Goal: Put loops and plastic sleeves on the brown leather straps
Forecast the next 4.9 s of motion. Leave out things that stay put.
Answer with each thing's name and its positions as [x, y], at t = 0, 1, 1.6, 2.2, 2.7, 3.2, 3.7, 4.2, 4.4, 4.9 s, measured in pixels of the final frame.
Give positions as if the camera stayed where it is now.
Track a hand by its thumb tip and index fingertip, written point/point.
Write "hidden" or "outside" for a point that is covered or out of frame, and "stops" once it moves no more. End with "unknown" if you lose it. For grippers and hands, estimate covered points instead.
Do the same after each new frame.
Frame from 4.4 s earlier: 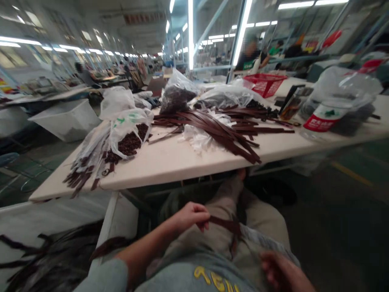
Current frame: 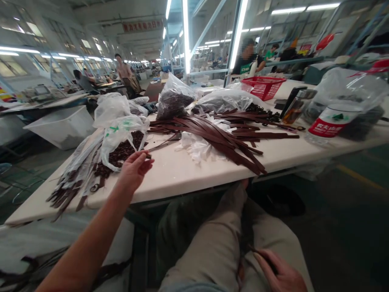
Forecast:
brown leather strap with plastic sleeve: [257, 254] outside outside outside outside outside outside [246, 269] [247, 265] [241, 255]
small brown leather loop: [148, 157] [234, 228] [240, 245] [228, 242] [225, 241] [231, 255] [223, 249] [219, 242] [218, 232] [217, 223]
left hand: [147, 155]/[145, 154] [229, 230]/[226, 218] [241, 251]/[237, 235] [223, 242]/[221, 239] [222, 243]/[222, 237] [228, 261]/[229, 245] [223, 257]/[223, 243] [216, 242]/[215, 222] [214, 231]/[214, 214] [228, 237]/[231, 236]
right hand: [257, 257]/[254, 255] [242, 239]/[240, 241] [243, 252]/[240, 253] [232, 253]/[232, 249] [227, 261]/[229, 248] [224, 258]/[226, 261] [228, 265]/[234, 272] [234, 273]/[233, 257] [242, 268]/[241, 268] [236, 253]/[235, 255]

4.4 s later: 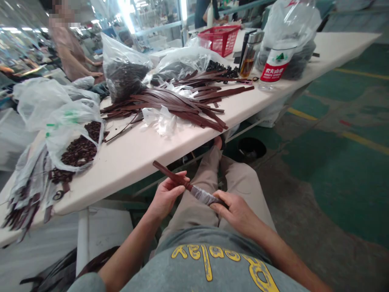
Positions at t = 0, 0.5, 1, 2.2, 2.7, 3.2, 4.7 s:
brown leather strap with plastic sleeve: [214, 201] [209, 196] [198, 196] hidden hidden hidden hidden
small brown leather loop: [188, 187] [187, 181] [158, 166] hidden hidden hidden hidden
left hand: [184, 187]/[184, 175] [196, 187]/[201, 186] [165, 170]/[173, 171] unknown
right hand: [211, 204]/[211, 205] [206, 197]/[207, 198] [207, 206]/[212, 208] unknown

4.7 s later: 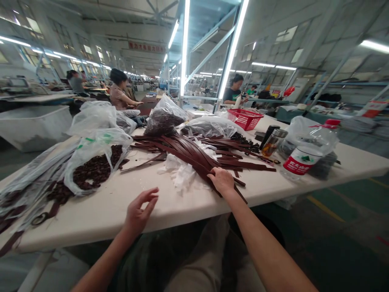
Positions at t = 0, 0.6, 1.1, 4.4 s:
brown leather strap: hidden [231, 244] outside outside
left hand: [158, 199]/[158, 191] [190, 180]/[197, 182] outside [72, 193]/[72, 188]
right hand: [208, 172]/[210, 175] outside outside outside

